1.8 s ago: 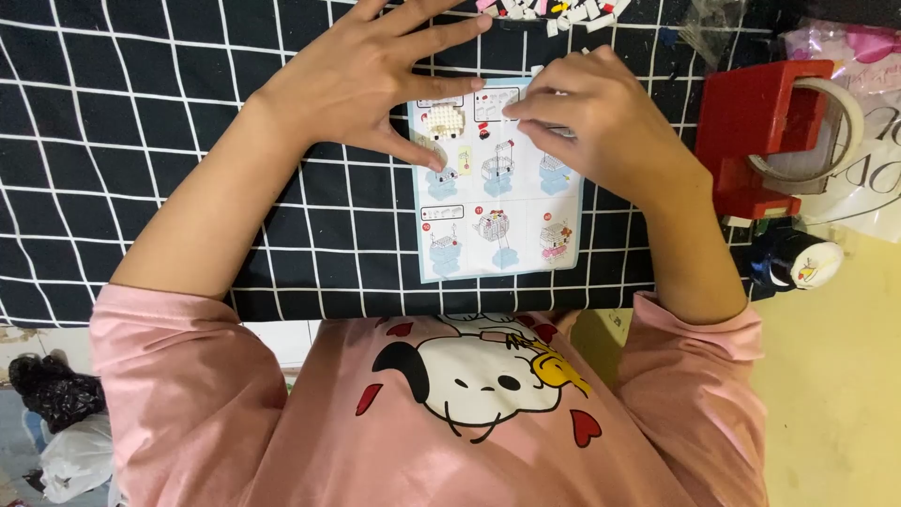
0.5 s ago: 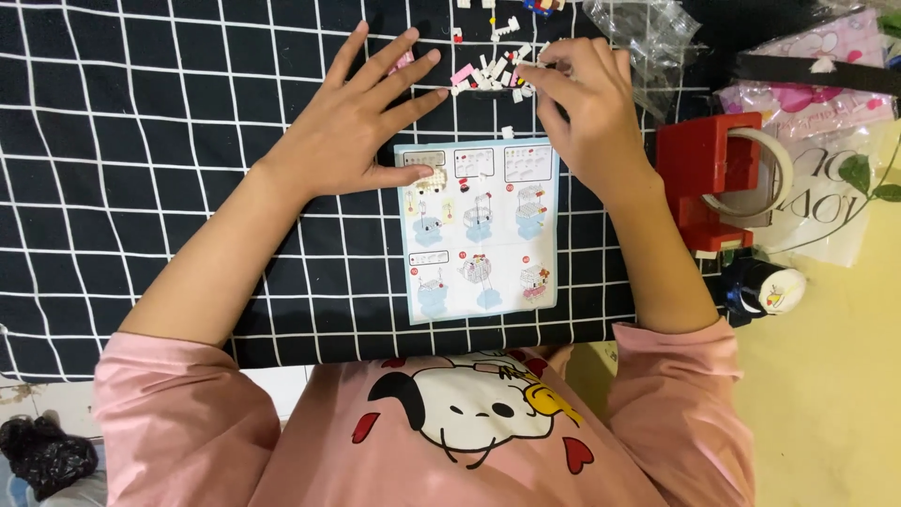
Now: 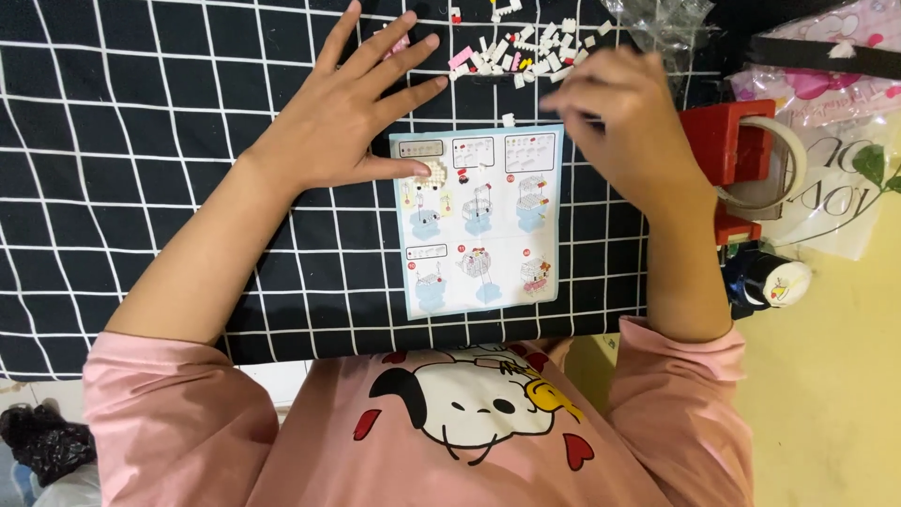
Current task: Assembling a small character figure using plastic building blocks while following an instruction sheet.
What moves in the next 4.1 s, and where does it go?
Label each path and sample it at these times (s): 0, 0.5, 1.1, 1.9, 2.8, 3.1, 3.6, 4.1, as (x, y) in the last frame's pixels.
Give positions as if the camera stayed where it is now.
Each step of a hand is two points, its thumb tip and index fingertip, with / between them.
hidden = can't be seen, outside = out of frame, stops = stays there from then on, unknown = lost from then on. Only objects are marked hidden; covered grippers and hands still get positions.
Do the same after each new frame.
left hand: (435, 177)/(447, 79) (431, 185)/(446, 79) (433, 178)/(437, 89) (432, 175)/(439, 90) (432, 172)/(434, 91) stops
right hand: (560, 108)/(544, 110) (517, 193)/(484, 165) (610, 75)/(577, 32) (622, 75)/(596, 50) (563, 25)/(517, 3) (534, 35)/(498, 10) (559, 32)/(525, 30) (528, 72)/(496, 70)

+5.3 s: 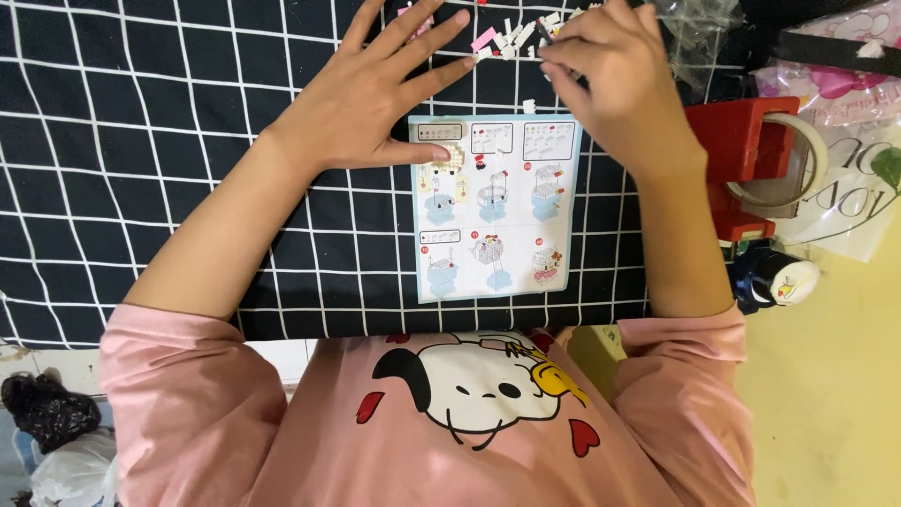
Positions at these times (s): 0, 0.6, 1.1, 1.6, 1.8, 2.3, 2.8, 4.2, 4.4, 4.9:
left hand: (456, 158)/(472, 59) (458, 154)/(480, 49) (458, 152)/(476, 43) (459, 144)/(468, 38) (458, 144)/(467, 39) (457, 146)/(468, 40) (443, 214)/(474, 96) (447, 177)/(470, 81) (445, 98)/(449, 37) (408, 34)/(430, 20)
right hand: (544, 64)/(543, 54) (563, 36)/(551, 19) (584, 22)/(549, 1) (609, 72)/(585, 41) (608, 65)/(589, 38) (608, 75)/(589, 56) (593, 88)/(593, 79) (615, 40)/(601, 5) (588, 55)/(586, 19) (641, 42)/(620, 3)

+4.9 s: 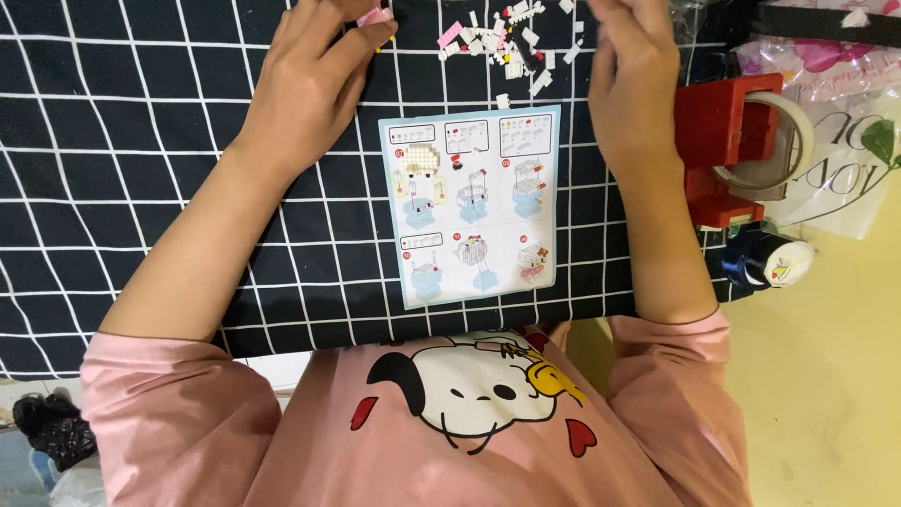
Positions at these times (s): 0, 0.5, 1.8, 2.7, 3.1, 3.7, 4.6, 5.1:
pink block figure body: (376, 21) (393, 42) stops
left hand: (366, 37)/(385, 23) (385, 54)/(399, 34) (410, 113)/(428, 108) (470, 246)/(483, 245) (491, 286)/(503, 234) (489, 285)/(500, 237) stops
right hand: (611, 27)/outside (628, 14)/outside (540, 121)/(528, 112) (510, 165)/(484, 148) (493, 159)/(472, 145) (464, 153)/(469, 141) (518, 95)/(497, 74) (468, 44)/(467, 30)

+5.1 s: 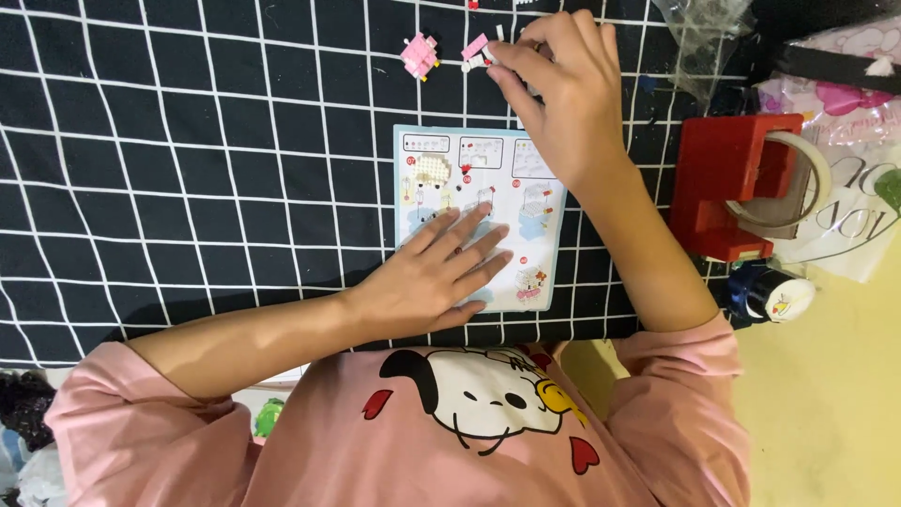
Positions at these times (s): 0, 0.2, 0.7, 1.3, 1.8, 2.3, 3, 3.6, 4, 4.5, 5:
small white brick: hidden hidden hidden hidden hidden hidden hidden hidden (544, 98) (541, 151) (504, 172)
right hand: (493, 59)/(494, 46) (482, 76)/(486, 78) (503, 45)/(502, 41) (502, 167)/(496, 164) (597, 76)/(593, 78) (589, 91)/(578, 83) (582, 92)/(589, 52) (560, 92)/(556, 70) (543, 101)/(547, 90) (546, 160)/(538, 155) (509, 171)/(513, 178)

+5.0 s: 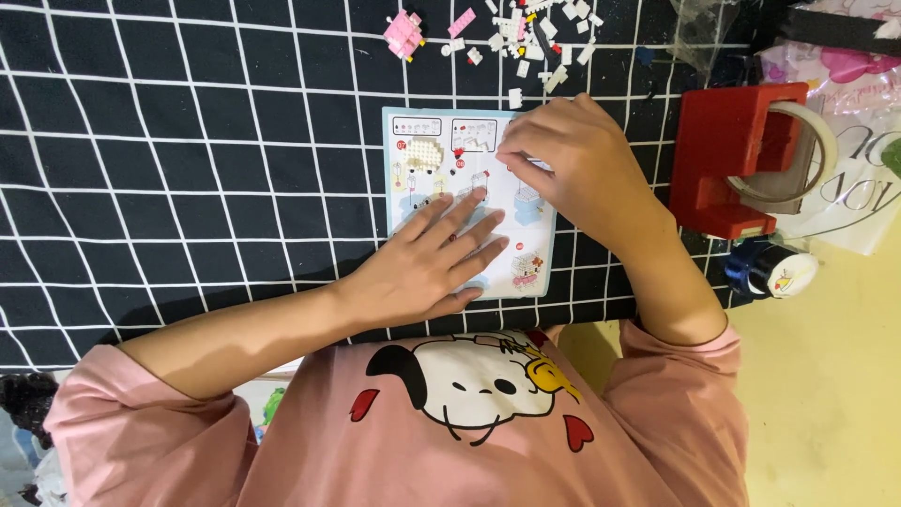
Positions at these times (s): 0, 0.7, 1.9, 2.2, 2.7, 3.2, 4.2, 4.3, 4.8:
small white brick: hidden hidden hidden (528, 140) (492, 145) (489, 145) (503, 148) stops
right hand: (503, 153)/(508, 161) (536, 130)/(542, 122) outside (540, 146)/(528, 151) (513, 160)/(501, 129) (491, 166)/(480, 145) (572, 50)/(558, 20) (567, 52)/(553, 28) (577, 66)/(558, 43)

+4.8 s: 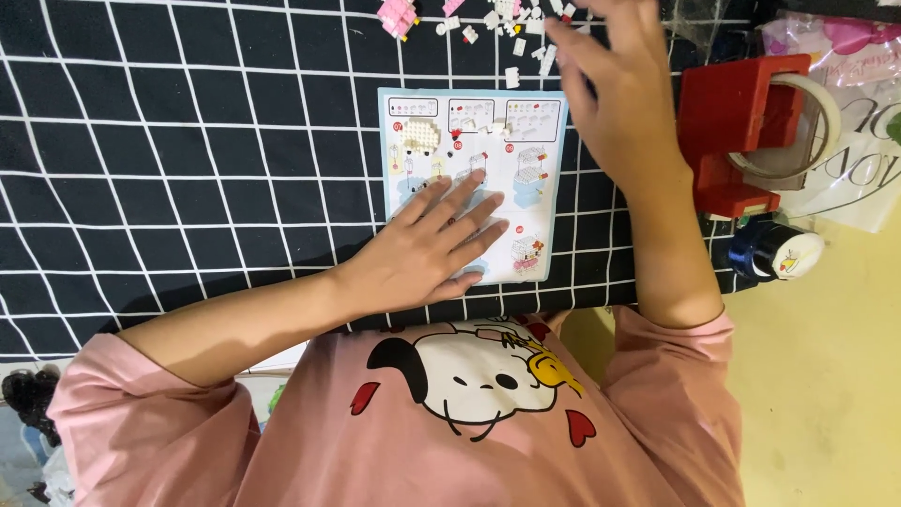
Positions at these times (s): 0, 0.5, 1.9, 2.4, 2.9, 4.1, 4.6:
left hand: (485, 274)/(505, 222) (483, 274)/(504, 223) (426, 161)/(410, 101) (418, 140)/(411, 112) (420, 151)/(411, 116) stops
right hand: (572, 43)/(553, 19) (549, 93)/(543, 76) (516, 138)/(509, 121) (517, 141)/(518, 112) (511, 29)/(499, 14) (490, 136)/(475, 103) (475, 171)/(458, 146)

